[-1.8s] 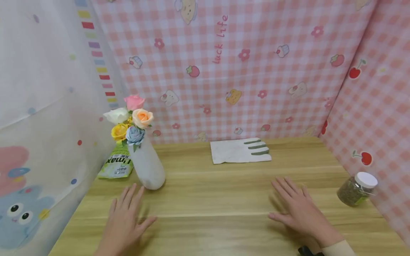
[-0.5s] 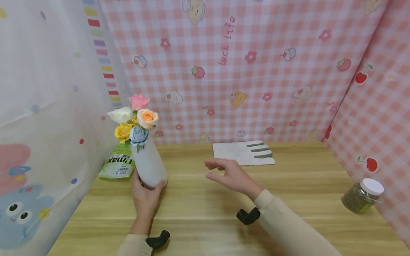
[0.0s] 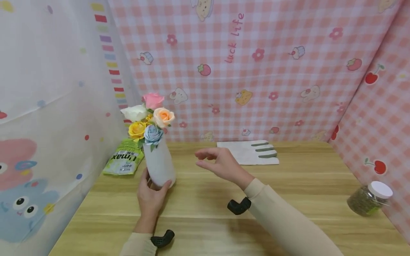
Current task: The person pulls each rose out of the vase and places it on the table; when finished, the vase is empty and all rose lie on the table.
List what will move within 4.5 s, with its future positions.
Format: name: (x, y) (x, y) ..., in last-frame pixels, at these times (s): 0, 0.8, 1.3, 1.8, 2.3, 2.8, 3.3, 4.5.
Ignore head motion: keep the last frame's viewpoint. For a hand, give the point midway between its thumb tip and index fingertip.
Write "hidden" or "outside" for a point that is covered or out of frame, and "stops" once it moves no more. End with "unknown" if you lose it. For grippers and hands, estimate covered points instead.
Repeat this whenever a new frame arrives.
peach rose: (163, 117) (162, 117) (161, 117) (156, 124) (169, 106) (164, 98) (171, 98) (213, 97)
right hand: (195, 157) (164, 132) (160, 130) (158, 133) (163, 117) (164, 117) (164, 116) (192, 102)

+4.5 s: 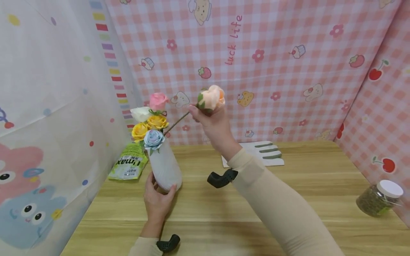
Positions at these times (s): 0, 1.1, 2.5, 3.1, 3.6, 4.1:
peach rose: (211, 99) (284, 157) (292, 172) (302, 165) (300, 169) (300, 169)
right hand: (192, 105) (280, 170) (289, 185) (300, 181) stops

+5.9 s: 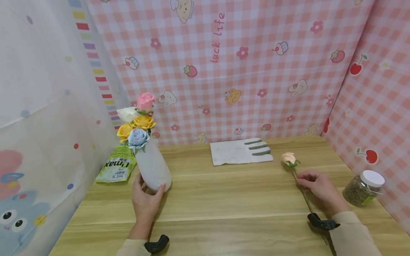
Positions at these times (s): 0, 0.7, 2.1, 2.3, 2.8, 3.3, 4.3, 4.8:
right hand: (291, 176) (292, 178) (293, 173) (285, 167) (221, 160) (156, 146) (137, 141) (140, 142)

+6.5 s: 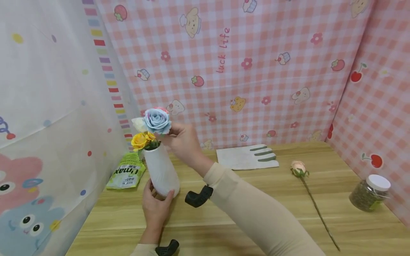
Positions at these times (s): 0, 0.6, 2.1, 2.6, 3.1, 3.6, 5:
blue rose: (158, 121) (199, 108) (295, 138) (290, 138) (274, 156) (278, 167) (280, 169)
right hand: (157, 131) (184, 117) (280, 146) (279, 150) (274, 166) (278, 178) (277, 179)

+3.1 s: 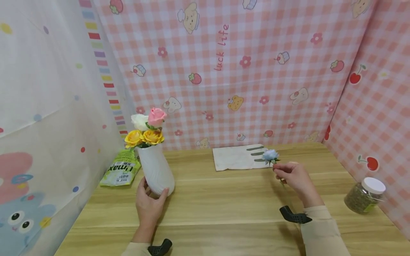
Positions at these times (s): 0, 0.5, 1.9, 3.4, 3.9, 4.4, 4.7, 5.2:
blue rose: (271, 156) (275, 168) (276, 170) stops
right hand: (270, 166) (274, 178) (273, 179) (204, 160) (163, 143) (149, 149) (148, 151) (149, 142)

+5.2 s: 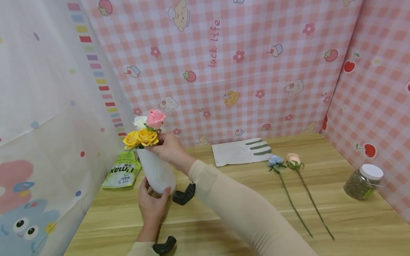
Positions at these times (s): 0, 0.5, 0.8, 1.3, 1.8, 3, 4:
yellow rose: (148, 137) (144, 135) (143, 134) (146, 123) (160, 114) (255, 107) (276, 141)
right hand: (147, 142) (146, 144) (145, 142) (145, 132) (156, 123) (239, 112) (268, 151)

